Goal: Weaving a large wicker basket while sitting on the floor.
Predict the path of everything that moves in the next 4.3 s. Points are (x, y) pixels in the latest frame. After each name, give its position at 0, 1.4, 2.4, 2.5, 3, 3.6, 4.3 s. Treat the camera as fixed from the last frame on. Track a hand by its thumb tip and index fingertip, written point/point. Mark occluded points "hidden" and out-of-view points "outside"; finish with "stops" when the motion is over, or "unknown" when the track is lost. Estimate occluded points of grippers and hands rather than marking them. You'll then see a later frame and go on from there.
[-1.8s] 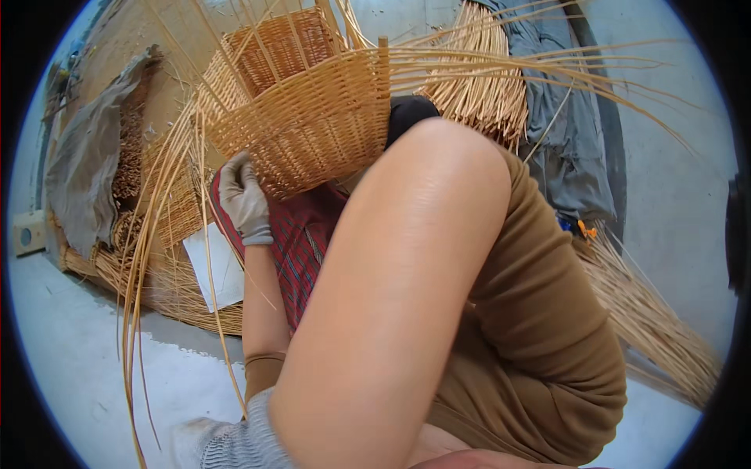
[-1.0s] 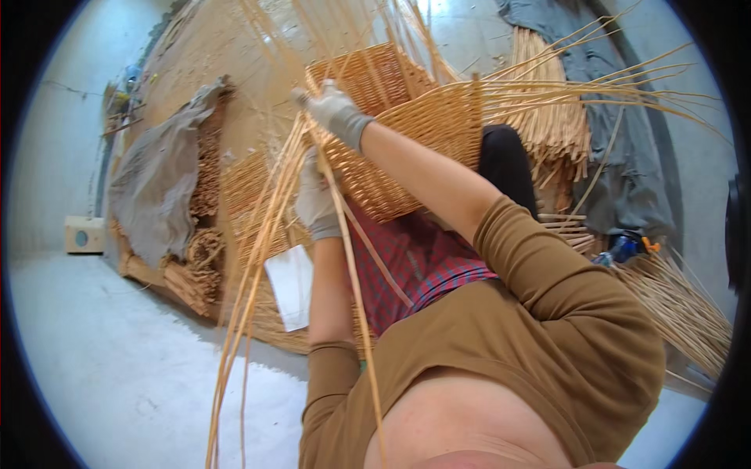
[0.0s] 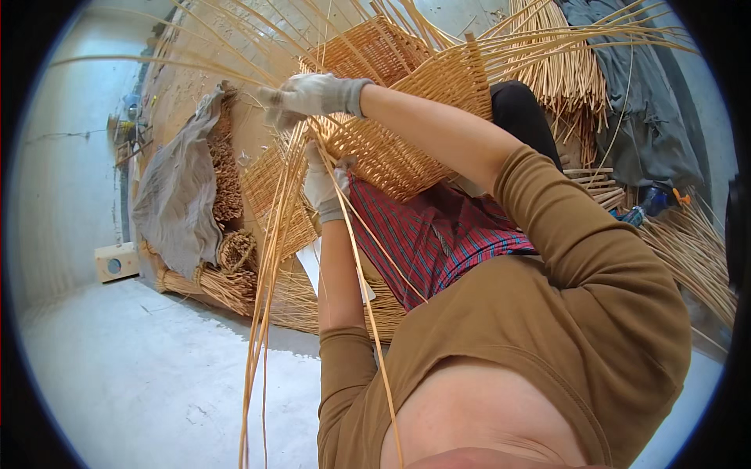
left hand: (333, 158)/(315, 146) (347, 129)/(326, 118) (326, 87)/(319, 92) (352, 84)/(347, 89) (402, 74)/(381, 54) (439, 66)/(450, 30) (365, 170)/(358, 160)
right hand: (253, 98)/(272, 117) (411, 79)/(411, 75) (466, 50)/(461, 48) (459, 48)/(454, 44) (479, 35)/(477, 25) (473, 8)/outside (353, 221)/(333, 204)

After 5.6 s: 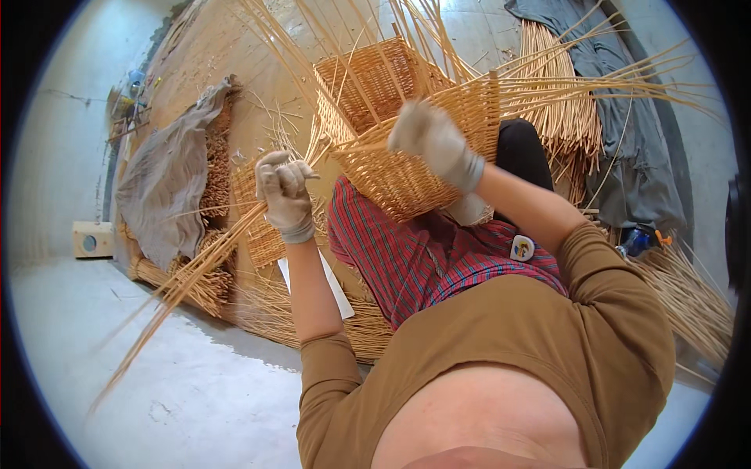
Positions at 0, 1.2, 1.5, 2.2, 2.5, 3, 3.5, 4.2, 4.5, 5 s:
left hand: (269, 166)/(286, 151) (361, 132)/(331, 126) (354, 135)/(329, 129) (389, 114)/(391, 120) (388, 108)/(381, 110) (389, 82)/(380, 99) (432, 90)/(428, 94) (473, 103)/(464, 73) (442, 126)/(438, 107) (353, 152)/(335, 134)
right hand: (404, 147)/(402, 152) (324, 79)/(315, 72) (331, 67)/(318, 31) (423, 80)/(423, 68) (443, 73)/(437, 54) (481, 76)/(472, 70) (463, 45)/(459, 26) (512, 61)/(508, 52) (514, 66)/(511, 56) (324, 97)/(354, 71)

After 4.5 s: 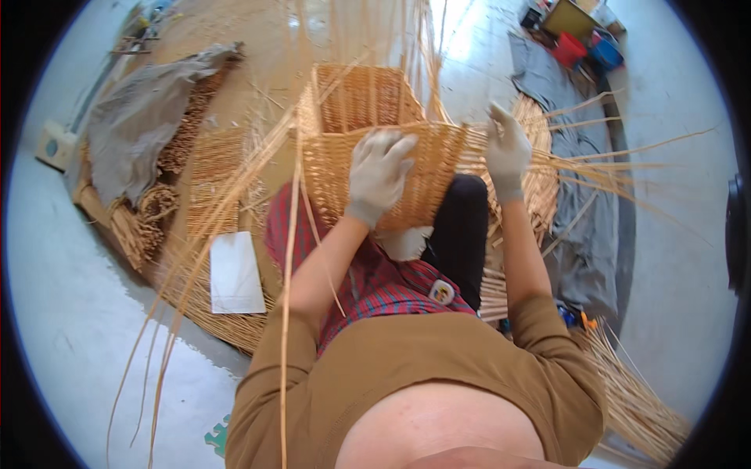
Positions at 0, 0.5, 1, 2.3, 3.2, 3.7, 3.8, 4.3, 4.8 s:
left hand: (399, 156)/(401, 138) (310, 154)/(300, 132) (307, 164)/(293, 141) (383, 163)/(395, 123) (444, 140)/(433, 111) (485, 105)/(486, 83) (423, 150)/(425, 133) (298, 165)/(290, 163) (304, 158)/(313, 130)
right hand: (488, 123)/(489, 113) (304, 94)/(341, 81) (287, 87)/(296, 81) (409, 80)/(409, 56) (432, 150)/(429, 128) (461, 119)/(469, 118) (451, 119)/(458, 123) (325, 218)/(313, 205) (327, 233)/(322, 219)

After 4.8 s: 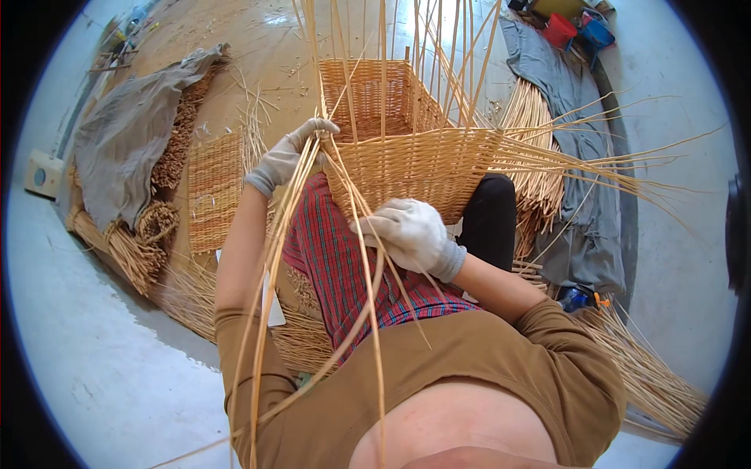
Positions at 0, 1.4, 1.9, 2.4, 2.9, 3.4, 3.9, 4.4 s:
left hand: (331, 161)/(339, 130) (340, 163)/(323, 144) (389, 122)/(388, 136) (430, 153)/(448, 121) (463, 147)/(481, 126) (331, 147)/(313, 147) (366, 170)/(367, 135) (378, 151)/(372, 116)
right hand: (369, 242)/(362, 227) (454, 136)/(453, 128) (419, 72)/(410, 43) (523, 124)/(531, 106) (490, 152)/(503, 127) (370, 233)/(361, 222) (434, 123)/(424, 122) (457, 115)/(457, 97)

